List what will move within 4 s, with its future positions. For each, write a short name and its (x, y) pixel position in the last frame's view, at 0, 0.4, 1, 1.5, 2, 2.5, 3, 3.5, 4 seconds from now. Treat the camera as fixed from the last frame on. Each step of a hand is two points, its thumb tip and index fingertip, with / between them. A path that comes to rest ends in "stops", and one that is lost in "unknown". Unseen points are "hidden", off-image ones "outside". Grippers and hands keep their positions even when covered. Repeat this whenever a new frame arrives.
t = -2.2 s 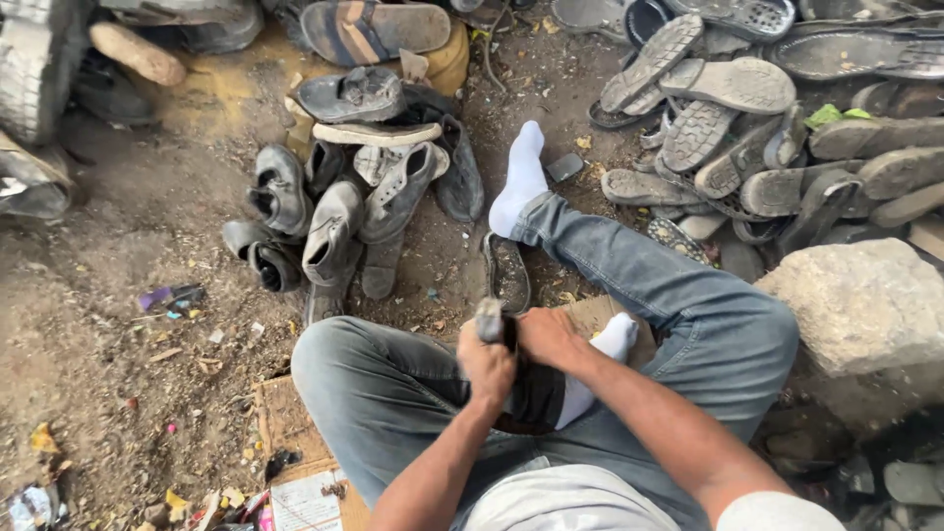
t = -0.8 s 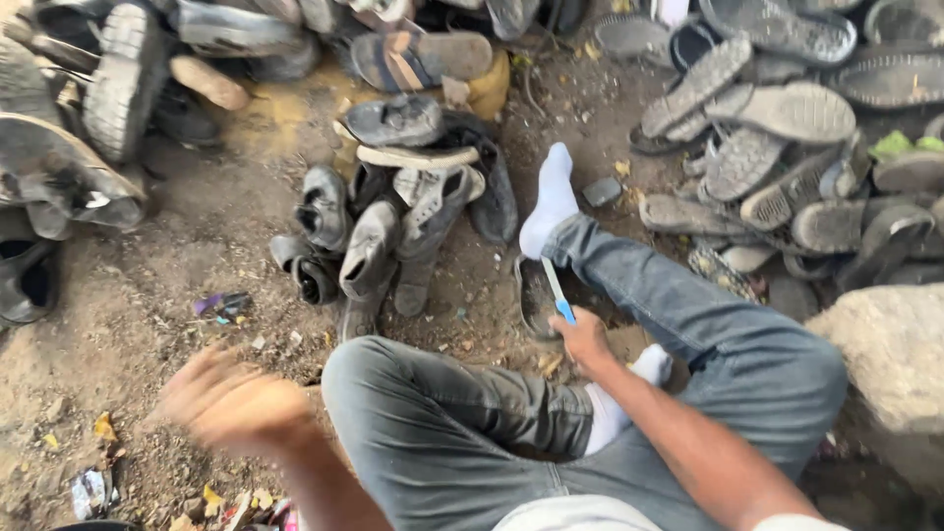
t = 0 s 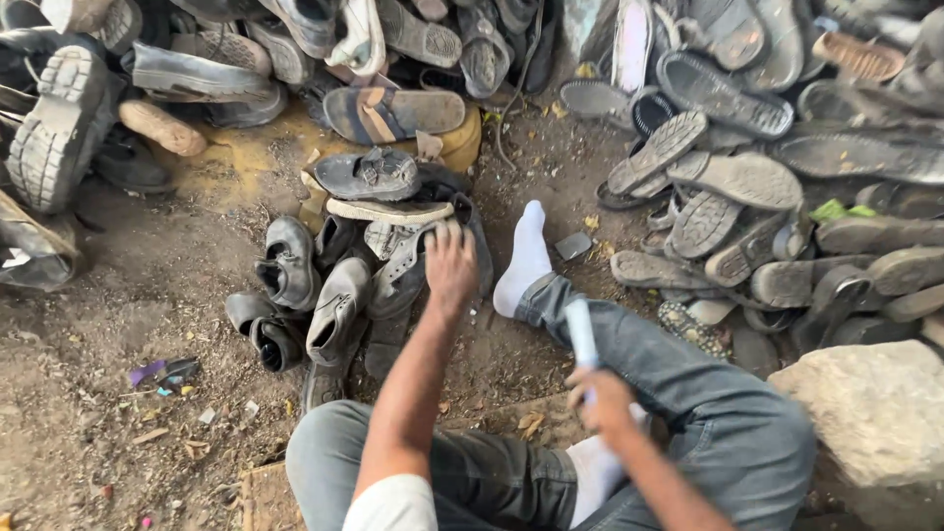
blue-handled knife: (583, 342) (551, 355) (545, 356) (548, 349) hidden hidden hidden hidden hidden
grey lace-up shoe with tan sole: (404, 271) (404, 271) (404, 271) (450, 312) (480, 354) (490, 344) stops
dusty blue-black shoe: (367, 174) (364, 172) (327, 177) stops
olive sneaker with white sole: (388, 211) (388, 211) (374, 221) (388, 241) stops
left hand: (469, 247)/(463, 224) (400, 216)/(398, 208) (396, 213)/(377, 187) (427, 301)/(402, 268) (453, 362)/(446, 343) (462, 349)/(458, 344) (465, 361)/(460, 347) (469, 379)/(460, 338) (469, 366)/(463, 335)
right hand: (577, 374)/(577, 373) (549, 369)/(555, 386) (542, 365)/(547, 379) (544, 357)/(549, 369) (769, 338)/(772, 346) (864, 385)/(868, 386) (849, 370)/(862, 377) (872, 371)/(882, 366) (877, 361)/(890, 354)

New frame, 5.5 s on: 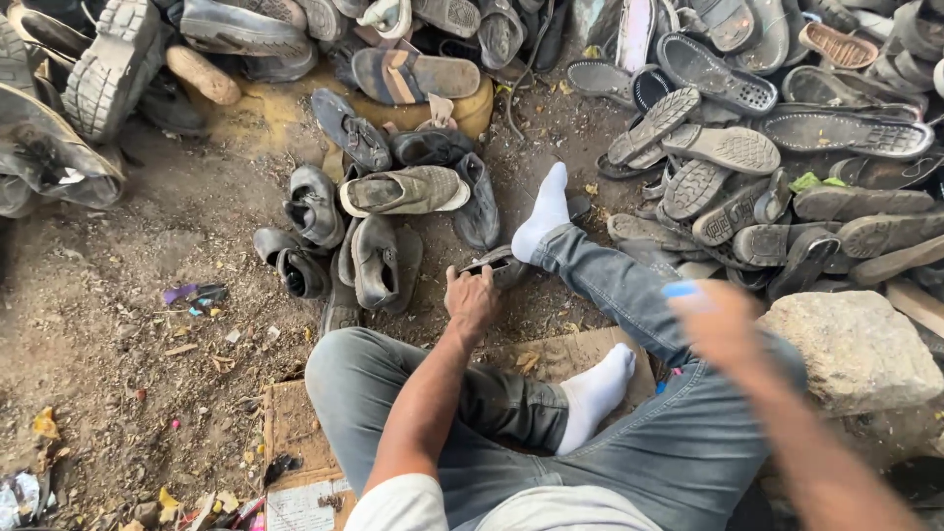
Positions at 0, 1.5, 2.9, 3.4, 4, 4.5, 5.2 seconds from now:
blue-handled knife: (681, 291) (515, 291) hidden (489, 346) (525, 371) (531, 360) (538, 344)
grey lace-up shoe with tan sole: (497, 270) (494, 271) (491, 276) (503, 282) (531, 290) (532, 283) (536, 295)
left hand: (494, 286)/(485, 276) (501, 287)/(500, 288) (495, 278)/(496, 276) (513, 309)/(510, 297) (545, 314)/(536, 313) (547, 292)/(548, 295) (524, 313)/(528, 315)
right hand: (679, 304)/(676, 299) (527, 304)/(520, 289) (488, 328)/(486, 327) (493, 355)/(484, 349) (536, 379)/(535, 382) (508, 356)/(501, 360) (537, 348)/(531, 353)

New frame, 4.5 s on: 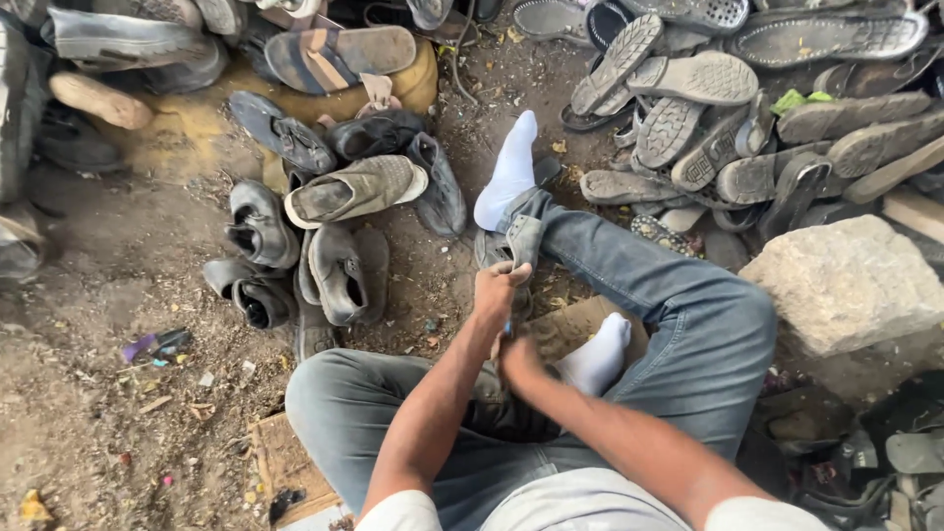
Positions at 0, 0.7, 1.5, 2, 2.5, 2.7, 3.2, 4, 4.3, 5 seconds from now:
blue-handled knife: (523, 336) (528, 319) (500, 277) (501, 307) (505, 348) (501, 329) (501, 306) (499, 325) (503, 356) (498, 348)
grey lace-up shoe with tan sole: (510, 258) (516, 269) (464, 282) (460, 288) (462, 288) (458, 282) (451, 277) (456, 281) (459, 277) (460, 269)
left hand: (528, 265)/(529, 267) (507, 291)/(513, 291) (484, 267)/(479, 259) (482, 270)/(475, 263) (475, 266)/(470, 263) (467, 255)/(459, 253) (474, 276)/(457, 265) (462, 255)/(465, 253) (450, 248)/(456, 244) (489, 301)/(457, 289)
right hand: (499, 337)/(492, 343) (527, 323)/(522, 328) (490, 277)/(497, 279) (506, 313)/(510, 316) (504, 353)/(509, 354) (499, 330)/(504, 332) (497, 311)/(497, 307) (502, 337)/(506, 339) (505, 368)/(509, 379) (496, 354)/(500, 363)

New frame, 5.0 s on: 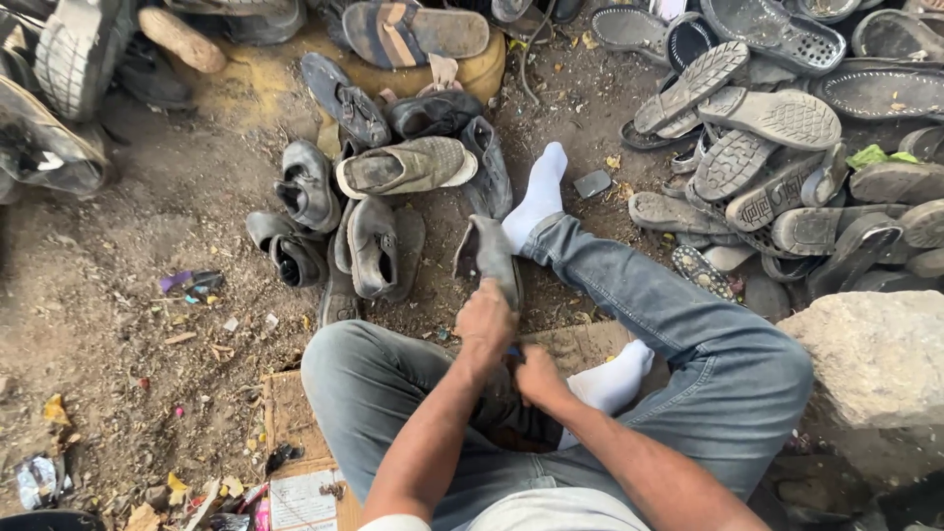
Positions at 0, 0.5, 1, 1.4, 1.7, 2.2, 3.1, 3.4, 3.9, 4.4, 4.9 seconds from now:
blue-handled knife: (513, 351) (542, 323) (522, 339) (519, 308) (503, 289) (500, 288) (544, 301) (545, 301) (541, 296) (577, 302) (891, 186)
grey lace-up shoe with tan sole: (491, 265) (508, 275) (511, 276) (496, 280) (493, 277) (491, 276) (511, 279) (510, 279) (509, 277) (517, 311) (795, 197)
cut grey shoe upper: hidden hidden hidden (469, 273) (468, 268) (463, 269) (449, 266) (437, 264) hidden hidden hidden
dusty grey slip-on shoe: (372, 248) (372, 248) (372, 248) (372, 248) (372, 248) (372, 248) (372, 248) (372, 248) (372, 248) (368, 230) (454, 241)
left hand: (514, 303)/(484, 285) (531, 284)/(530, 281) (521, 289)/(522, 285) (464, 302)/(433, 278) (490, 299)/(490, 290) (494, 300)/(486, 303) (507, 276)/(486, 267) (454, 287)/(449, 288) (94, 424)/(48, 430) (395, 270)/(381, 269) (443, 284)/(441, 271)
right hand: (511, 357)/(512, 367) (539, 342)/(533, 350) (518, 335)/(510, 342) (526, 328)/(527, 315) (520, 300)/(516, 285) (524, 305)/(512, 288) (555, 312)/(551, 299) (551, 321)/(553, 311) (522, 313)/(529, 315) (553, 332)/(550, 333) (828, 177)/(818, 208)

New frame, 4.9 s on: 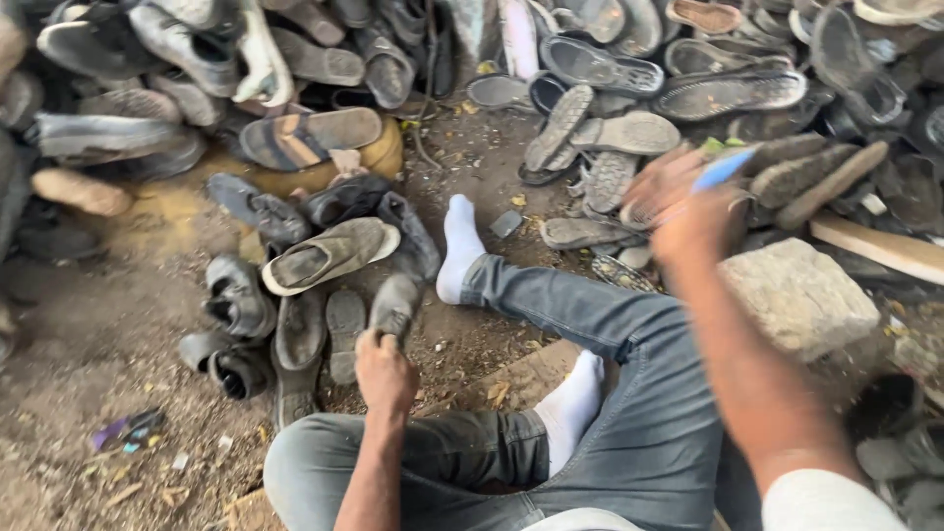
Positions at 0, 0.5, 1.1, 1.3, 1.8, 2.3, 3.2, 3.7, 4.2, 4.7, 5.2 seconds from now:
blue-handled knife: (723, 168) (453, 381) (437, 333) (450, 346) (450, 353) (460, 356) (484, 372) (504, 379) (508, 378) (496, 349) (509, 370)
dusty grey slip-on shoe: (394, 310) (421, 317) (428, 315) (429, 317) (428, 318) (436, 320) (457, 327) (468, 325) (478, 327) (486, 322) (494, 327)
left hand: (394, 354)/(389, 342) (427, 356)/(424, 334) (429, 344)/(428, 335) (429, 348)/(427, 338) (424, 346)/(422, 340) (442, 348)/(437, 338) (477, 342)/(479, 346) (485, 333)/(491, 335) (492, 330)/(499, 327) (475, 311)/(485, 313) (479, 328)/(490, 325)
right hand: (677, 172)/(681, 199) (479, 396)/(475, 409) (446, 337)/(448, 337) (468, 356)/(466, 360) (464, 363)/(464, 364) (460, 358)/(469, 371) (489, 380)/(488, 378) (506, 385)/(509, 386) (512, 380)/(509, 374) (493, 349)/(493, 357) (505, 371)/(501, 372)

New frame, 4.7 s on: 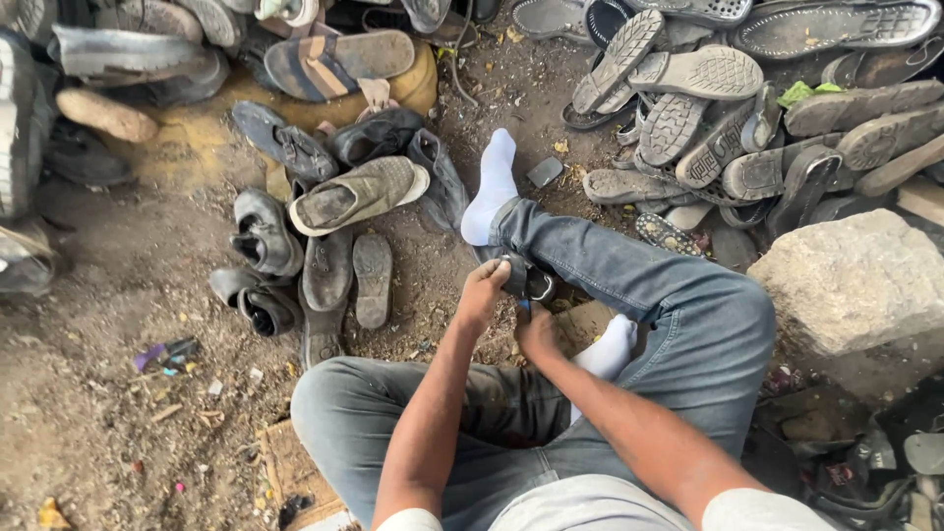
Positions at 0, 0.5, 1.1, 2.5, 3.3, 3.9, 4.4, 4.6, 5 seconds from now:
blue-handled knife: (524, 302) (535, 323) (512, 284) (493, 320) (510, 325) (504, 319) (518, 293) (481, 249) (485, 254)
dusty grey slip-on shoe: (516, 274) (524, 280) (470, 271) (447, 258) (485, 260) (484, 263) (466, 269) stops
left hand: (506, 262)/(516, 264) (508, 280)/(520, 277) (488, 272)/(482, 268) (452, 243)/(451, 242) (494, 263)/(494, 268) (472, 251)/(479, 250) (468, 269)/(446, 262) (456, 269)/(442, 254) (461, 276)/(452, 263)
right hand: (521, 302)/(520, 309) (532, 325)/(527, 325) (513, 286)/(519, 289) (497, 326)/(499, 331) (512, 334)/(520, 342) (502, 331)/(502, 336) (530, 313)/(529, 292) (496, 266)/(491, 249) (494, 259)/(487, 249)

